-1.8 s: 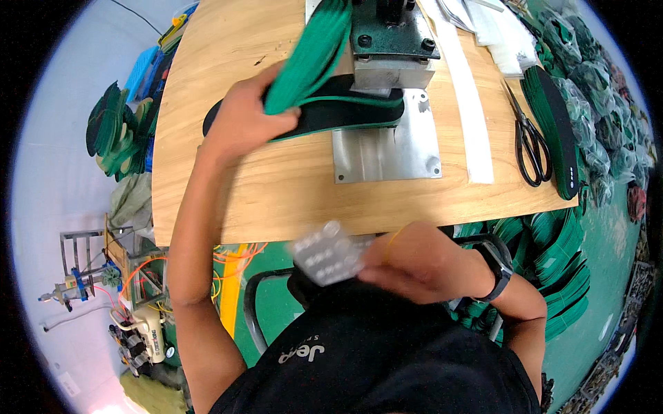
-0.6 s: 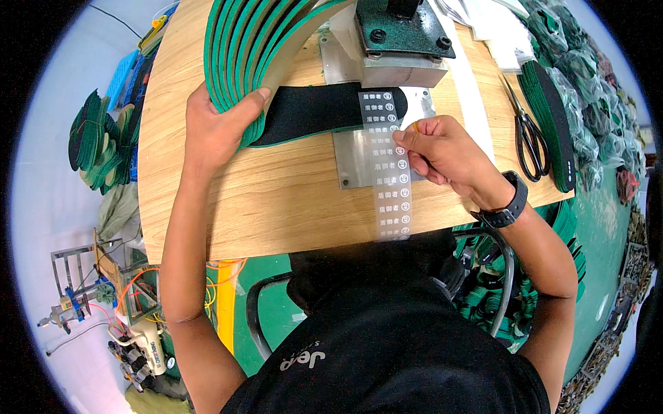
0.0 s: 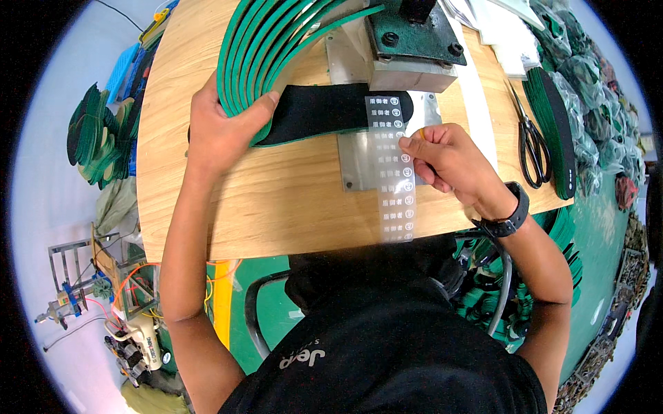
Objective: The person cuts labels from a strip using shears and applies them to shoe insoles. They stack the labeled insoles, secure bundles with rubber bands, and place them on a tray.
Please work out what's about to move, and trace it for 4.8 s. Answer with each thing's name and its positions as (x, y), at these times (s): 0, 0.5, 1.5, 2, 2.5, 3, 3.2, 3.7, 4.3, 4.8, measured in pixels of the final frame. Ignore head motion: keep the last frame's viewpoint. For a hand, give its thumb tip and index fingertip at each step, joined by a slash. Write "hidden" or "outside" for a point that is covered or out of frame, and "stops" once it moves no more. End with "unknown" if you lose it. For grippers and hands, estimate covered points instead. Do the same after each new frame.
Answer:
translucent label strip: (393, 169) (395, 171) (389, 163) (391, 165) (391, 165) (392, 165) (394, 168) (394, 167) (455, 149) (439, 244)
stack of black and green insoles: (278, 83) (312, 88) (266, 89) (272, 89) (279, 86) (283, 89) (292, 88) (305, 93) (299, 100) (187, 139)
left hand: (274, 96)/(261, 75) (301, 119)/(281, 64) (254, 108)/(243, 92) (257, 109)/(246, 91) (264, 107)/(252, 83) (266, 112)/(257, 80) (269, 113)/(261, 78) (288, 126)/(273, 70) (258, 127)/(261, 82) (184, 176)/(160, 132)
right hand: (402, 143)/(415, 166) (405, 142)/(416, 168) (398, 143)/(408, 164) (397, 136)/(403, 157) unknown

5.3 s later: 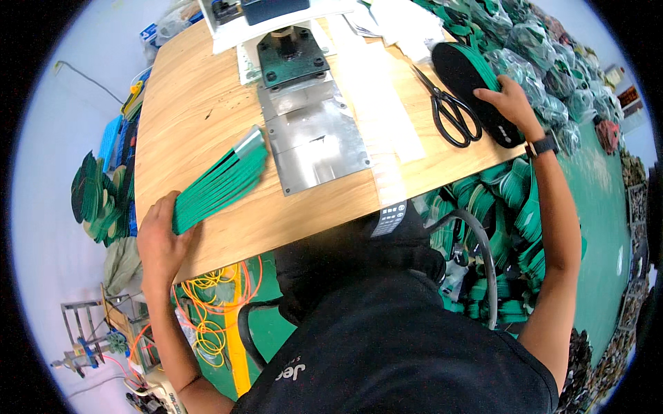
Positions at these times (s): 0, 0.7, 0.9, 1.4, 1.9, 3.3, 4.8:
stack of black and green insoles: (218, 188) (259, 226) (246, 233) (154, 212) (170, 207) (174, 292) (531, 192)
stack of black and green insoles: (477, 91) (134, 326) (104, 304) (145, 269) (161, 256) (168, 346) (549, 235)
yellow rubber band: hidden hidden hidden (188, 168) (184, 171) (157, 256) (502, 277)
left hand: (187, 225)/(175, 195) (162, 267)/(136, 259) (153, 272)/(134, 260) (195, 276)/(118, 241) (195, 257)/(140, 207) (144, 253)/(146, 233) (436, 293)/(443, 255)
right hand: (480, 91)/(496, 87) (172, 293)/(160, 225) (164, 306)/(138, 233) (218, 234)/(164, 185) (220, 228)/(165, 181) (228, 325)/(151, 284) (534, 278)/(551, 198)

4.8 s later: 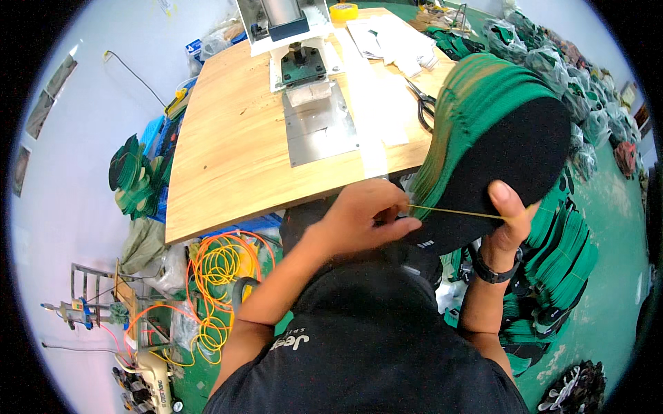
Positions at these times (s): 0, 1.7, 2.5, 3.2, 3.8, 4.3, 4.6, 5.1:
rubber-banded bundle of insoles: hidden (163, 152) (189, 168) (200, 175) (195, 168) (191, 176) stops
stack of black and green insoles: hidden (168, 156) (178, 148) (200, 150) (206, 152) (207, 155) stops
left hand: (406, 243)/(406, 200) (158, 170)/(160, 164) (192, 164)/(175, 159) (187, 184)/(192, 138) (212, 175)/(192, 158) (206, 182)/(190, 163) (204, 182)/(198, 165) (200, 191)/(197, 170)
right hand: (480, 190)/(492, 132) (399, 5)/outside (369, 62)/(369, 44) (283, 122)/(274, 100) (226, 181)/(223, 149) (237, 173)/(233, 150) (216, 185)/(218, 147) (225, 178)/(227, 146)

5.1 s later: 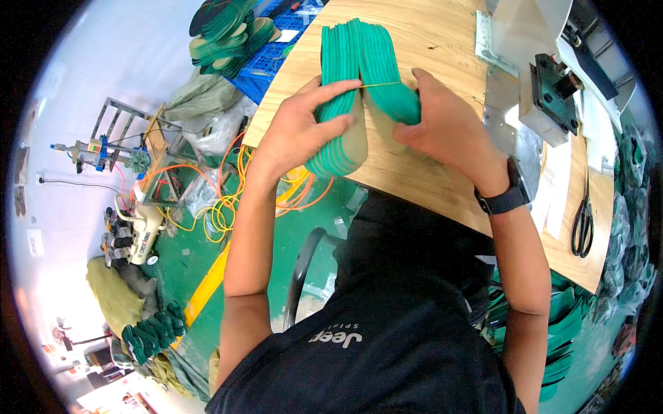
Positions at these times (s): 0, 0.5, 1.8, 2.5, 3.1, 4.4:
rubber-banded bundle of insoles: (339, 91) (349, 34) (404, 26) stops
stack of black and green insoles: (384, 81) (392, 78) (414, 162) (432, 148) (443, 159) (474, 156)
left hand: (349, 118)/(360, 85) (351, 42)/(360, 23) (363, 182)/(364, 57) (384, 158)/(383, 98) (385, 164)/(390, 106) (414, 162)/(417, 79)
right hand: (394, 125)/(418, 85) (402, 127)/(426, 109) (445, 210)/(446, 154) (485, 198)/(500, 150) (489, 203)/(514, 155) (512, 218)/(557, 174)

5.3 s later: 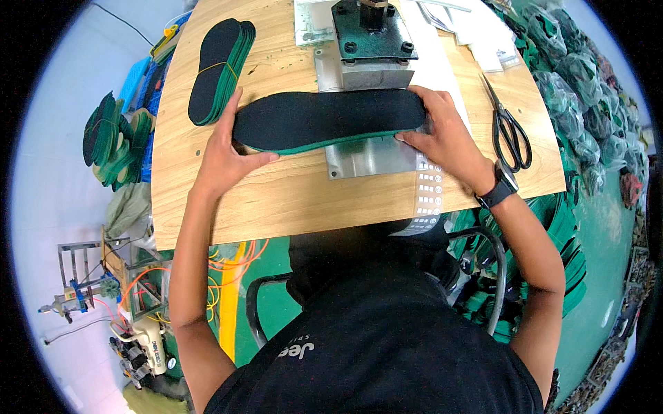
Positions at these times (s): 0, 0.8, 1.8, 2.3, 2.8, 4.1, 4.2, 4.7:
translucent label strip: (429, 178) (429, 178) (390, 225) (372, 174) (358, 151) (386, 150) stops
stack of black and green insoles: (328, 120) (310, 116) (309, 114) (309, 114) (309, 114) (321, 108) stops
left hand: (274, 159)/(240, 88) (249, 155)/(215, 100) (395, 203)/(397, 202) (349, 155)/(349, 155) (287, 90)/(282, 93) (326, 124)/(318, 83) (325, 125)/(317, 84) (329, 129)/(320, 82)
right hand: (407, 134)/(411, 88) (399, 121)/(400, 81) (416, 236)/(419, 210) (379, 194)/(364, 197) (359, 136)/(353, 149) (388, 116)/(382, 127) stops

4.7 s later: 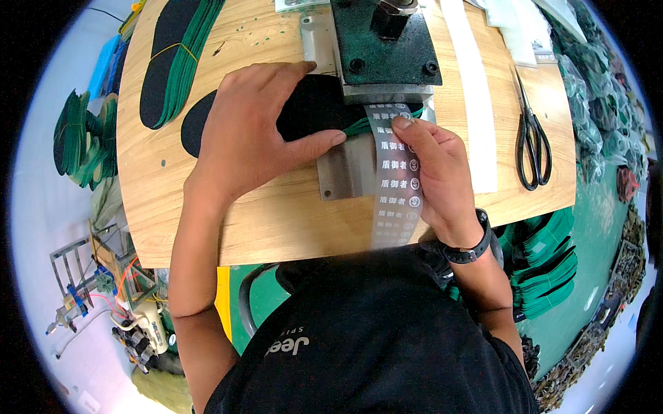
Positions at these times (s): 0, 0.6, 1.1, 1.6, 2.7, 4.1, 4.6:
translucent label strip: (398, 169) (424, 169) (406, 166) (400, 172) (399, 169) (401, 167) (396, 170)
stack of black and green insoles: (309, 108) (310, 109) (311, 105) (312, 108) (299, 109) (295, 107) (312, 102)
left hand: (321, 133)/(308, 70) (279, 110)/(266, 115) (270, 107)/(281, 103) (323, 136)/(314, 57) (261, 84)/(264, 79) (257, 88)/(263, 76) (319, 133)/(304, 60)
right hand: (400, 117)/(392, 139) (440, 111)/(430, 125) (406, 122)/(403, 141) (424, 109)/(404, 140) (402, 120)/(393, 143) (407, 122)/(397, 139) (411, 119)/(400, 142)

